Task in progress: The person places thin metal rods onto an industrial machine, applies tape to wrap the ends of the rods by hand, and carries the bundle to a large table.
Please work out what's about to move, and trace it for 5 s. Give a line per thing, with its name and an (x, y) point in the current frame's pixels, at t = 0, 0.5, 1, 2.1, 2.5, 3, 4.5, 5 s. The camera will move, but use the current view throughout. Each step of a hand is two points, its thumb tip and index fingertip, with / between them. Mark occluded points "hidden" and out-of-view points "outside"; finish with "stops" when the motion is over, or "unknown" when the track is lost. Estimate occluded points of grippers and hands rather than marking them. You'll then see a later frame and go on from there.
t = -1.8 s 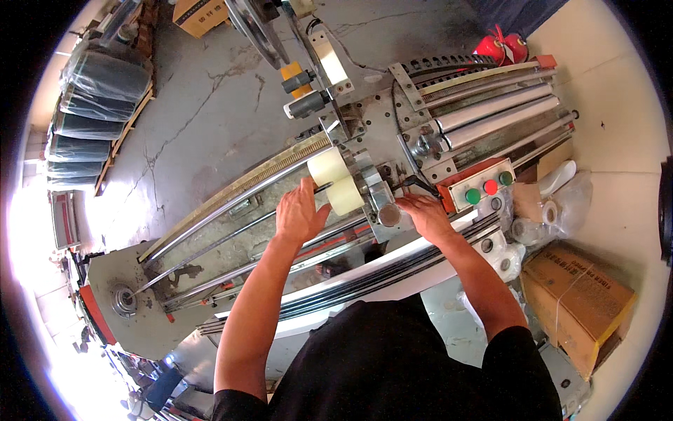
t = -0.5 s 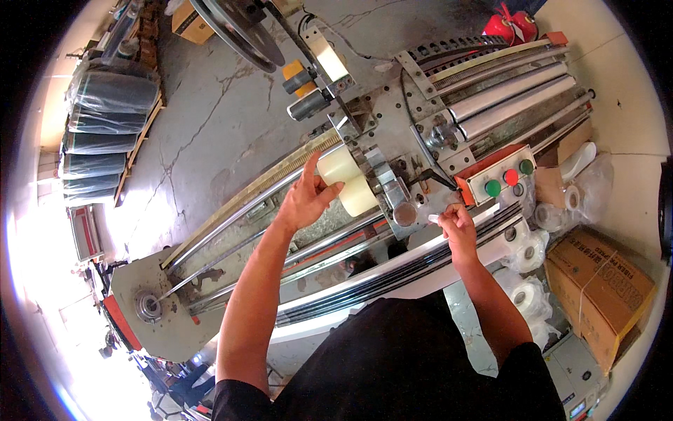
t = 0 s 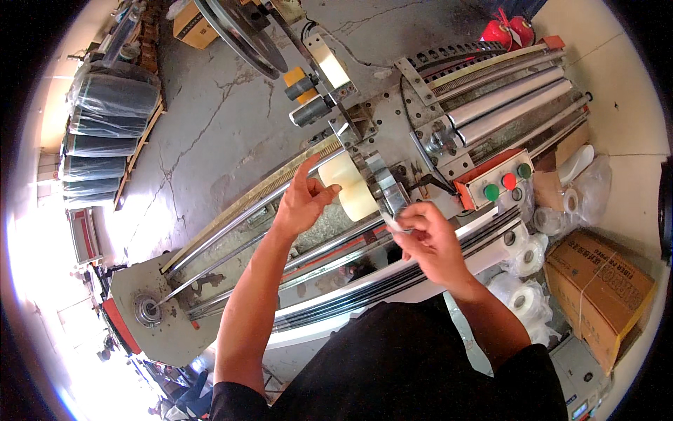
thin dark metal rod: (242, 247) (238, 253) (231, 257) (240, 255) (239, 255) (244, 251) (250, 262) (247, 256)
small white tape strip: (392, 222) (349, 207) (346, 207) (357, 213) (323, 179) (365, 221) hidden hidden
left hand: (336, 189)/(317, 162) (336, 194)/(331, 182) (338, 194)/(338, 198) (336, 199)/(323, 197) (332, 203)/(321, 198) (339, 193)/(344, 190) (367, 211)/(360, 195) (195, 279)/(202, 278)
right hand: (397, 234)/(403, 216) (350, 212)/(367, 199) (346, 216)/(360, 206) (367, 195)/(365, 204) (332, 163)/(328, 171) (354, 205)/(355, 214) (335, 252)/(330, 234) (322, 204)/(326, 213)

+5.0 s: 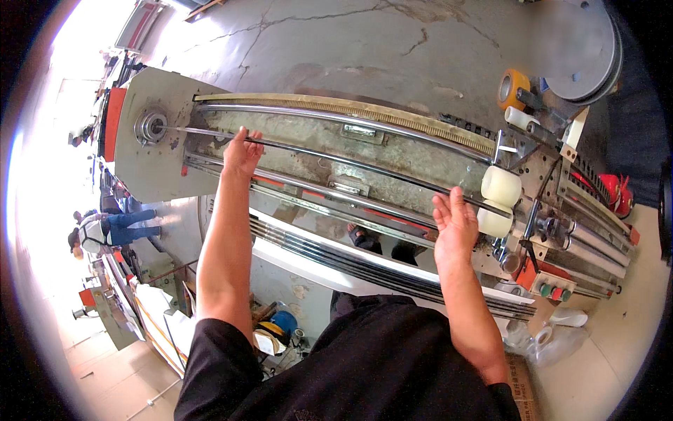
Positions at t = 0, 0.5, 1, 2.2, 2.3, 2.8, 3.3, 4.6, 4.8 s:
thin dark metal rod: (331, 158) (380, 263) (380, 264) hidden hidden hidden hidden hidden hidden
pair of thin dark rods: hidden hidden hidden (185, 337) (185, 337) (185, 337) (185, 337) (201, 344) (203, 339)
left hand: (240, 129)/(248, 133) (362, 252)/(370, 256) (373, 251)/(375, 259) (267, 291)/(272, 288) (273, 314)/(276, 311) (384, 352)/(389, 351) (345, 399)/(345, 398) (199, 393)/(201, 390) (200, 394)/(200, 392)
right hand: (458, 189)/(449, 196) (558, 309)/(552, 302) (529, 296)/(525, 296) (367, 268)/(370, 256) (351, 265)/(352, 256) (267, 309)/(268, 304) (269, 392)/(271, 389) (189, 368)/(191, 364) (187, 363)/(189, 361)

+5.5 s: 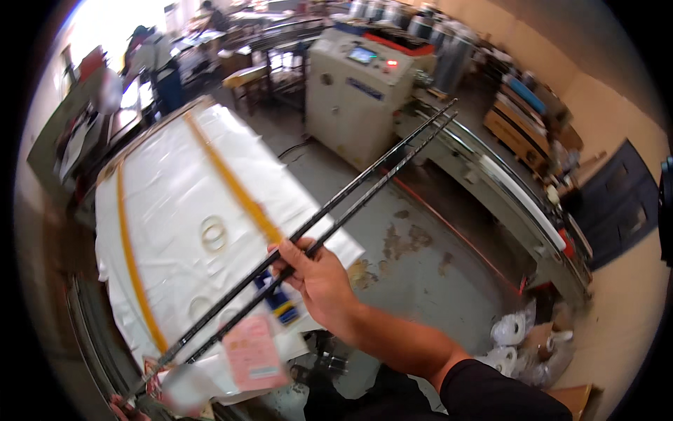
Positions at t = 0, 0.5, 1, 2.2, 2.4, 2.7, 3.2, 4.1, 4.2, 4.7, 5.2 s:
pair of thin dark rods: (305, 244) (468, 266) (491, 261) (490, 244) hidden hidden hidden hidden hidden hidden hidden
thin dark metal rod: hidden hidden hidden hidden (514, 215) (514, 219) (526, 222) (561, 218) (561, 217) (559, 214) (563, 211)
left hand: (111, 405)/(112, 393) (277, 321)/(275, 307) (428, 168)/(425, 181) (460, 152)/(458, 156) (454, 162)/(454, 166) (452, 165)/(451, 169) (476, 152)/(469, 152) (529, 174)/(525, 171) (529, 172)/(525, 170) (529, 170)/(522, 165) (545, 200)/(541, 198)
right hand: (285, 241)/(279, 248) (534, 237)/(530, 238) (539, 232)/(536, 233) (537, 232)/(533, 237) (529, 215)/(525, 220) (516, 207)/(514, 207) (524, 210)/(522, 209) (565, 212)/(565, 210) stops

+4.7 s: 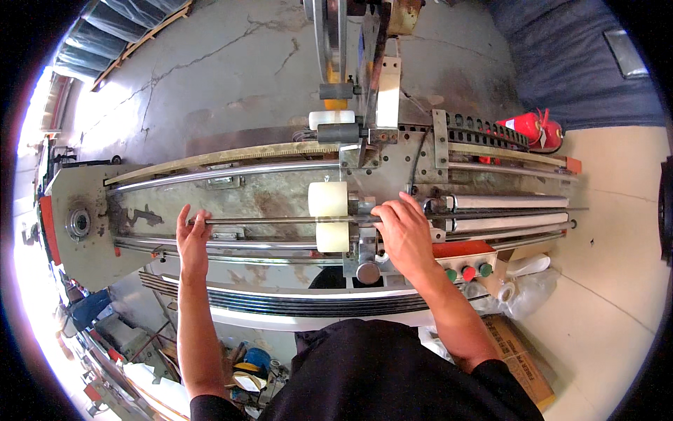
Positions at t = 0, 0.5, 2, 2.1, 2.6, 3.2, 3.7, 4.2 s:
thin dark metal rod: (384, 218) (386, 220) (385, 230) (385, 230) (384, 233) (384, 233) (379, 230) (380, 221)
left hand: (200, 215)/(191, 203) (343, 152)/(337, 141) (332, 247)/(332, 242) (331, 252)/(328, 244) (330, 247)/(328, 233) (329, 246)/(327, 197) (323, 241)/(318, 198) (296, 230)/(290, 223)
right hand: (377, 225)/(377, 211) (378, 227)/(376, 214) (377, 239)/(375, 225) (378, 238)/(376, 224) (379, 241)/(379, 228) (378, 239)/(377, 229) (365, 242)/(365, 226) (371, 227)/(374, 213)

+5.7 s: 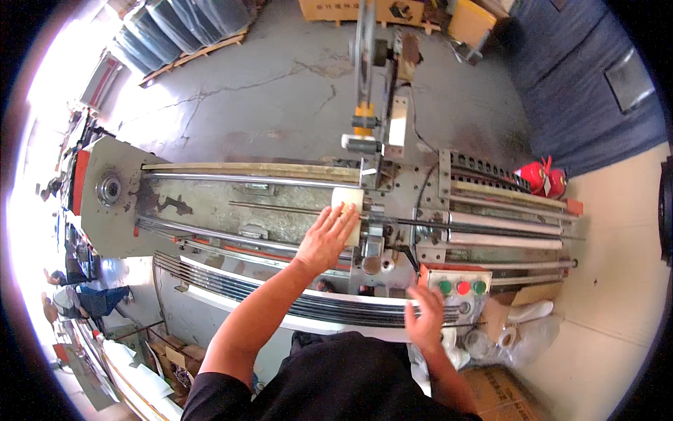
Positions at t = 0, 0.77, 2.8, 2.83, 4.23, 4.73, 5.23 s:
thin dark metal rod: (397, 220) (355, 206) (210, 190) (207, 190) (201, 189) (197, 188) (189, 188)
left hand: (344, 245)/(355, 214) (336, 227)/(349, 200) (151, 207)/(146, 180) (150, 203)/(145, 178) (150, 194)/(152, 185) (151, 193)/(152, 187) (159, 196)/(159, 186)
right hand: (408, 303)/(412, 291) outside (419, 196)/(434, 191) (419, 196)/(434, 191) (402, 199)/(424, 187) (379, 204)/(396, 187) (338, 203)/(357, 183)

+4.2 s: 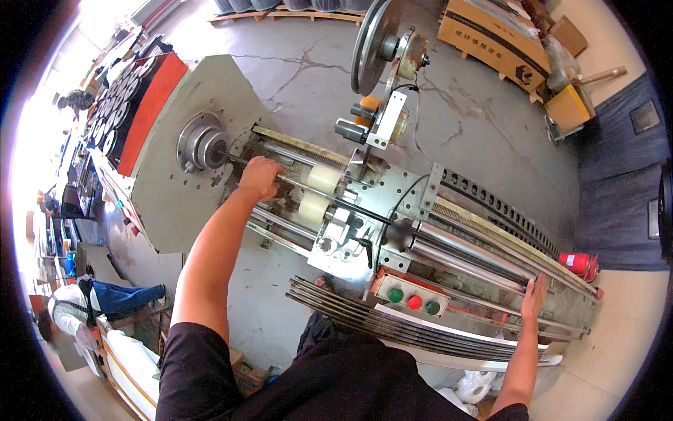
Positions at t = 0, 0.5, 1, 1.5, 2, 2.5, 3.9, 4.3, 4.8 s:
thin dark metal rod: (368, 214) (366, 212) (355, 207) (347, 203) (350, 204) (333, 199) (307, 190) stops
left hand: (274, 186)/(280, 174) (275, 185)/(278, 176) (294, 195)/(295, 183) (276, 189)/(281, 176) (284, 194)/(288, 178) (288, 197)/(291, 182) (254, 182)/(255, 170) (256, 186)/(256, 173) (301, 207)/(308, 189)
right hand: (531, 280)/(541, 273) (523, 283)/(534, 272) (506, 278)/(520, 265) (497, 273)/(515, 263) (479, 269)/(496, 256) (441, 257)/(457, 240) (405, 246)/(424, 229) (408, 245)/(428, 233) (349, 224)/(371, 209)

